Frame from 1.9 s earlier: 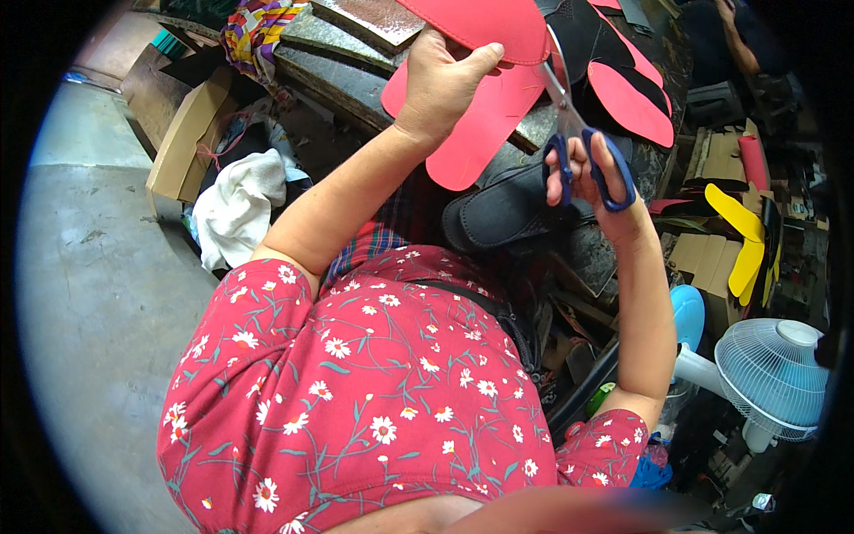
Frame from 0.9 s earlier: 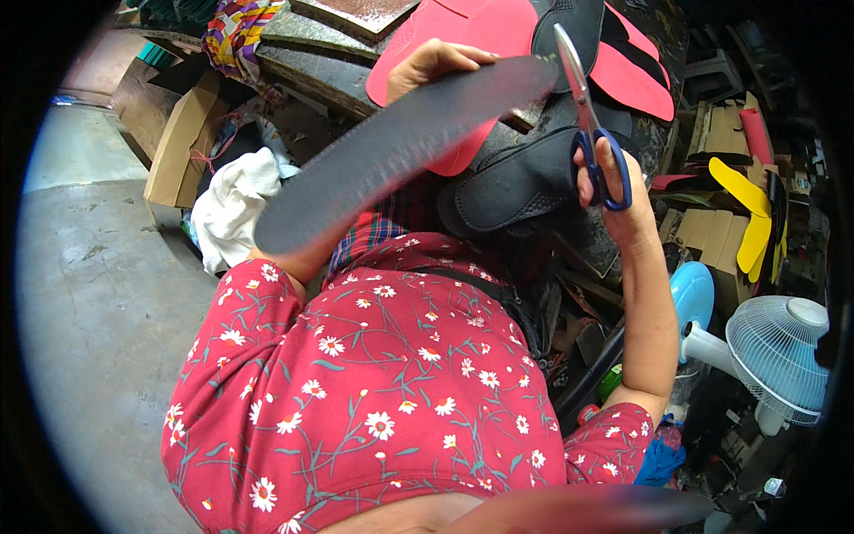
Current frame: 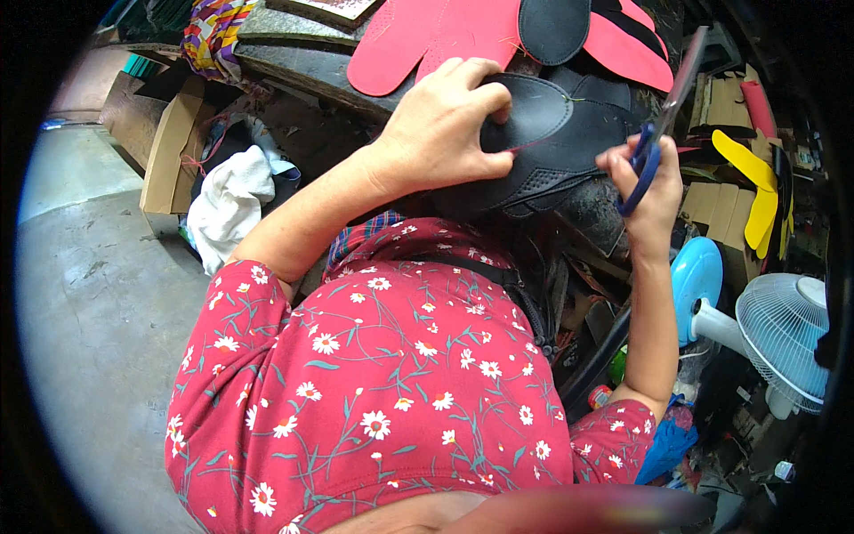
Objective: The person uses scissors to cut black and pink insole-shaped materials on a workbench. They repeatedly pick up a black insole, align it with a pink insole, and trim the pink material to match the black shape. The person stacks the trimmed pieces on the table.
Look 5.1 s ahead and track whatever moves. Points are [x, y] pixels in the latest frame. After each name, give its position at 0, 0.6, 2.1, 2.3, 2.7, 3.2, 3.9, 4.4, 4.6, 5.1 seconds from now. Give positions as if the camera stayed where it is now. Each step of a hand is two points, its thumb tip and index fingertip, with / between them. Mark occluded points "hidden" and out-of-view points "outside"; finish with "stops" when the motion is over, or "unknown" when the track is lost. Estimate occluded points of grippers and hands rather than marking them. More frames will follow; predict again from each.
blue-handled scissors: [659, 128] [608, 182] [660, 171] [644, 160] [660, 155] [636, 188] [597, 189] [607, 187] [607, 198] [602, 195]
black and pink insole: [483, 123] [482, 125] [560, 145] stops
black and pink insole: [552, 21] [552, 21] [563, 5] outside [496, 104] [470, 127] [469, 116] [475, 120] [477, 119] [480, 131]
left hand: [495, 151]/[491, 114] [479, 149]/[483, 116] [530, 19]/[528, 19] [552, 25]/[556, 22] [543, 186]/[576, 178] [477, 148]/[484, 101] [479, 137]/[478, 90] [489, 149]/[486, 99] [487, 146]/[485, 95] [498, 151]/[490, 101]
right hand: [609, 153]/[630, 141] [598, 213]/[631, 200] [644, 189]/[639, 196] [636, 184]/[622, 187] [618, 171]/[624, 162] [597, 214]/[616, 203] [575, 229]/[616, 204] [587, 225]/[620, 213] [592, 231]/[627, 217] [590, 229]/[627, 215]

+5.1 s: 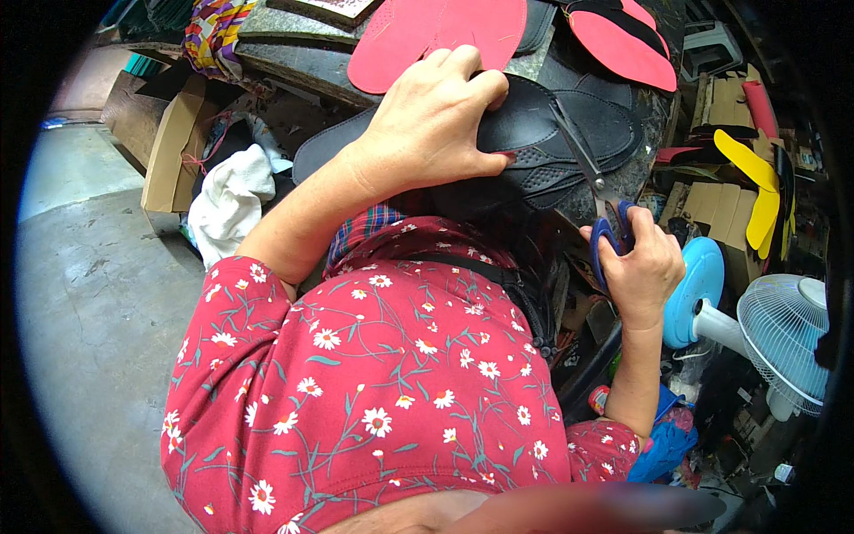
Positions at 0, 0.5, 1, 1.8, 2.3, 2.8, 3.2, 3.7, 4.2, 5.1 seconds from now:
blue-handled scissors: [602, 194] [611, 210] [620, 199] [693, 175] [704, 187] [598, 111] [587, 79] [587, 89] [579, 78] [578, 74]
black and pink insole: [478, 128] [494, 111] [544, 140] [559, 141] [520, 134] stops
black and pink insole: [623, 51] [623, 51] [623, 51] [623, 51] [647, 9] outside outside outside [409, 4] [417, 24]
left hand: [497, 149]/[488, 99] [520, 143]/[499, 86] [549, 189]/[535, 130] [561, 154]/[560, 105] [626, 1]/outside [520, 4]/[525, 16] [513, 12]/[519, 30] [487, 17]/[499, 24] [485, 20]/[498, 26] [490, 32]/[504, 35]
right hand: [590, 228]/[628, 214] [638, 257]/[589, 250] [618, 236]/[598, 227] [658, 181]/[668, 182] [653, 201]/[671, 193] [626, 124]/[574, 154] [601, 79]/[580, 115] [607, 98]/[578, 135] [604, 80]/[569, 119] [609, 80]/[566, 118]

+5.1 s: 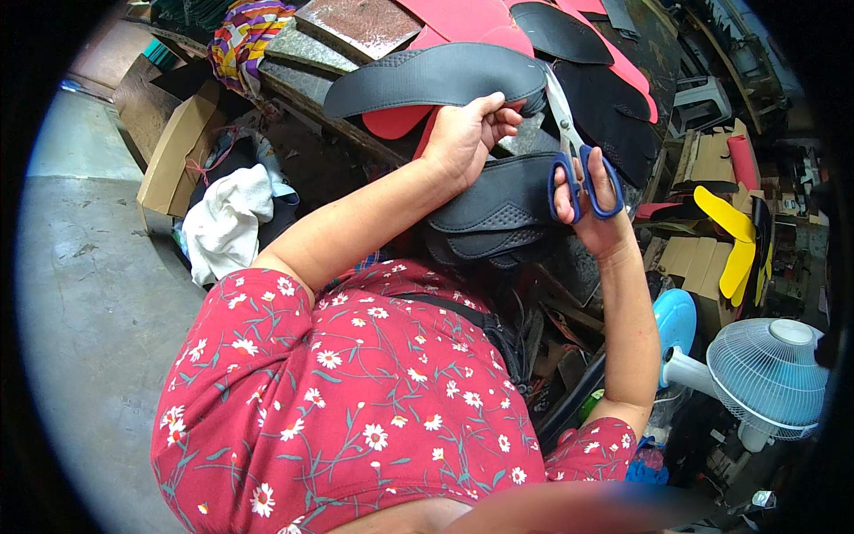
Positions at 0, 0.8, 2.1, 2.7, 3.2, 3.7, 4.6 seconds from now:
blue-handled scissors: [571, 139] [646, 156] [596, 238] [639, 237] [641, 234] [641, 228] [615, 167]
black and pink insole: [435, 77] [468, 164] [446, 197] [530, 197] [537, 180] [537, 190] [537, 190]
black and pink insole: [607, 107] [607, 107] [607, 107] [607, 107] [607, 107] [620, 106] [489, 23]
left hand: [498, 93]/[510, 96] [535, 292]/[551, 249] [489, 118]/[539, 175] [563, 246]/[582, 172] [589, 221]/[613, 182] [603, 86]/[599, 81] [517, 44]/[512, 49]
right hand: [598, 146]/[556, 179] [599, 193]/[606, 154] [572, 265]/[612, 242] [618, 250]/[625, 250] [621, 251]/[626, 250] [621, 246]/[625, 239] [605, 199]/[631, 189]

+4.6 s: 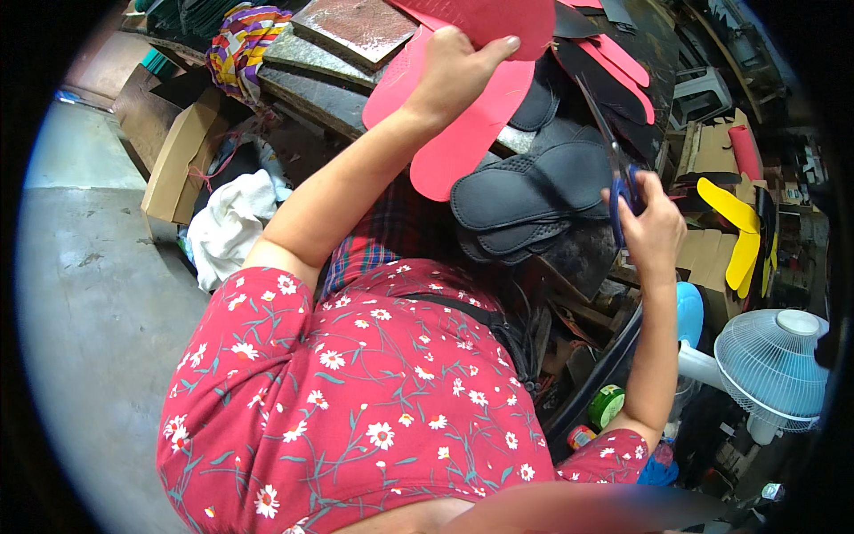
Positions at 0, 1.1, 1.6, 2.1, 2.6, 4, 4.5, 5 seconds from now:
blue-handled scissors: [617, 160] [621, 134] [644, 172] [615, 237] [591, 240] [626, 214] [610, 229] [590, 243]
black and pink insole: [480, 20] [451, 205] [513, 210] [474, 168] [482, 178] [460, 220] [490, 151] [498, 171]
left hand: [513, 41]/[509, 46] [511, 185]/[536, 168] [505, 235]/[506, 180] [495, 199]/[487, 159] [489, 206]/[492, 168] [503, 270]/[524, 228] [512, 192]/[508, 138] [513, 206]/[515, 156]
right hand: [608, 193]/[634, 182] [599, 167]/[595, 159] [598, 200]/[613, 180] [592, 264]/[610, 250] [583, 275]/[615, 255] [576, 259]/[600, 236] [602, 282]/[586, 260] [618, 302]/[562, 284]

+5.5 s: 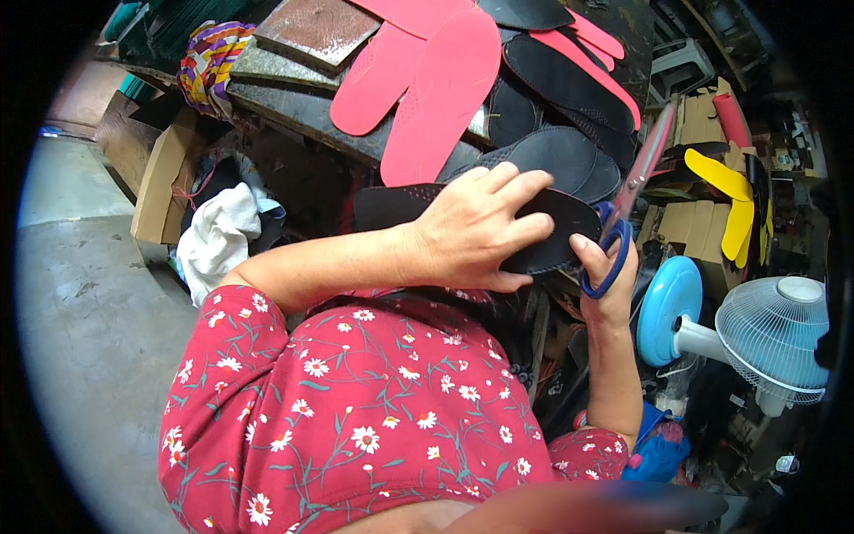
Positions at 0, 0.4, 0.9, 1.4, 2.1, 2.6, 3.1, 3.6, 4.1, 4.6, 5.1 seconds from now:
blue-handled scissors: [627, 198] [667, 195] [614, 198] [603, 174] [578, 127] [564, 72] [596, 127] [612, 212] [575, 175] [579, 161] [595, 226]
black and pink insole: [474, 224] [524, 178] [503, 176] stops
black and pink insole: [567, 83] [567, 83] [604, 74] [435, 44] [451, 57] [446, 52] [468, 26] [462, 123] [410, 127] [410, 127] [456, 152]
black and pink insole: [590, 68] [590, 68] [612, 82] [432, 29] [449, 45] [444, 40] [467, 22] [388, 80] [425, 79] [423, 79] [437, 92]
left hand: [511, 270]/[543, 222] [518, 208]/[521, 159] [553, 48]/[551, 40] [493, 69]/[478, 91] [483, 77]/[472, 39] [470, 67]/[473, 34] [453, 47]/[460, 25] [492, 90]/[508, 58] [502, 117]/[489, 74] [497, 117]/[488, 82] [476, 168]/[494, 138]
right hand: [578, 237]/[592, 211] [630, 206]/[644, 206] [574, 230]/[600, 220] [573, 204]/[599, 196] [600, 134]/[561, 162] [595, 77]/[548, 109] [611, 148]/[581, 167] [614, 241]/[593, 244] [611, 197]/[553, 217] [599, 175]/[565, 196] [578, 259]/[615, 234]

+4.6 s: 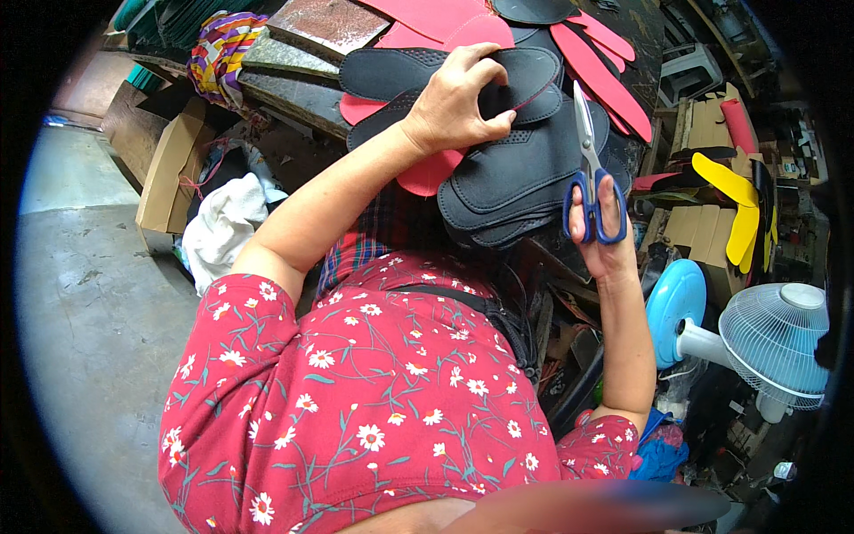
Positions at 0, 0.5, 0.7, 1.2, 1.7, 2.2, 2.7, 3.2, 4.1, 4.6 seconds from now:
blue-handled scissors: [590, 160] [603, 225] [590, 232] [581, 242] [575, 244] [618, 188] [594, 206] [590, 215] [627, 165] [647, 173]
black and pink insole: [420, 123] [469, 146] [461, 160] [444, 180] [431, 189] [438, 195] [404, 180] [411, 184] [543, 179] [577, 147]
black and pink insole: [438, 73] [452, 87] [452, 87] [452, 87] [452, 87] [452, 87] [452, 87] [452, 87] [449, 82] [478, 182]
left hand: [510, 114]/[501, 79] [488, 163]/[508, 134] [476, 178]/[499, 150] [459, 209]/[473, 176] [440, 209]/[471, 177] [475, 263]/[509, 228] [436, 102]/[507, 142] [452, 109]/[513, 158] [464, 118]/[502, 61] [476, 230]/[537, 183]
right hand: [609, 174]/[574, 194] [586, 257]/[623, 234] [582, 267]/[615, 245] [567, 285]/[601, 259] [572, 282]/[601, 262] [560, 244]/[586, 218] [573, 244]/[612, 214] [582, 242]/[610, 231] [597, 184]/[611, 183] [594, 204]/[615, 187]

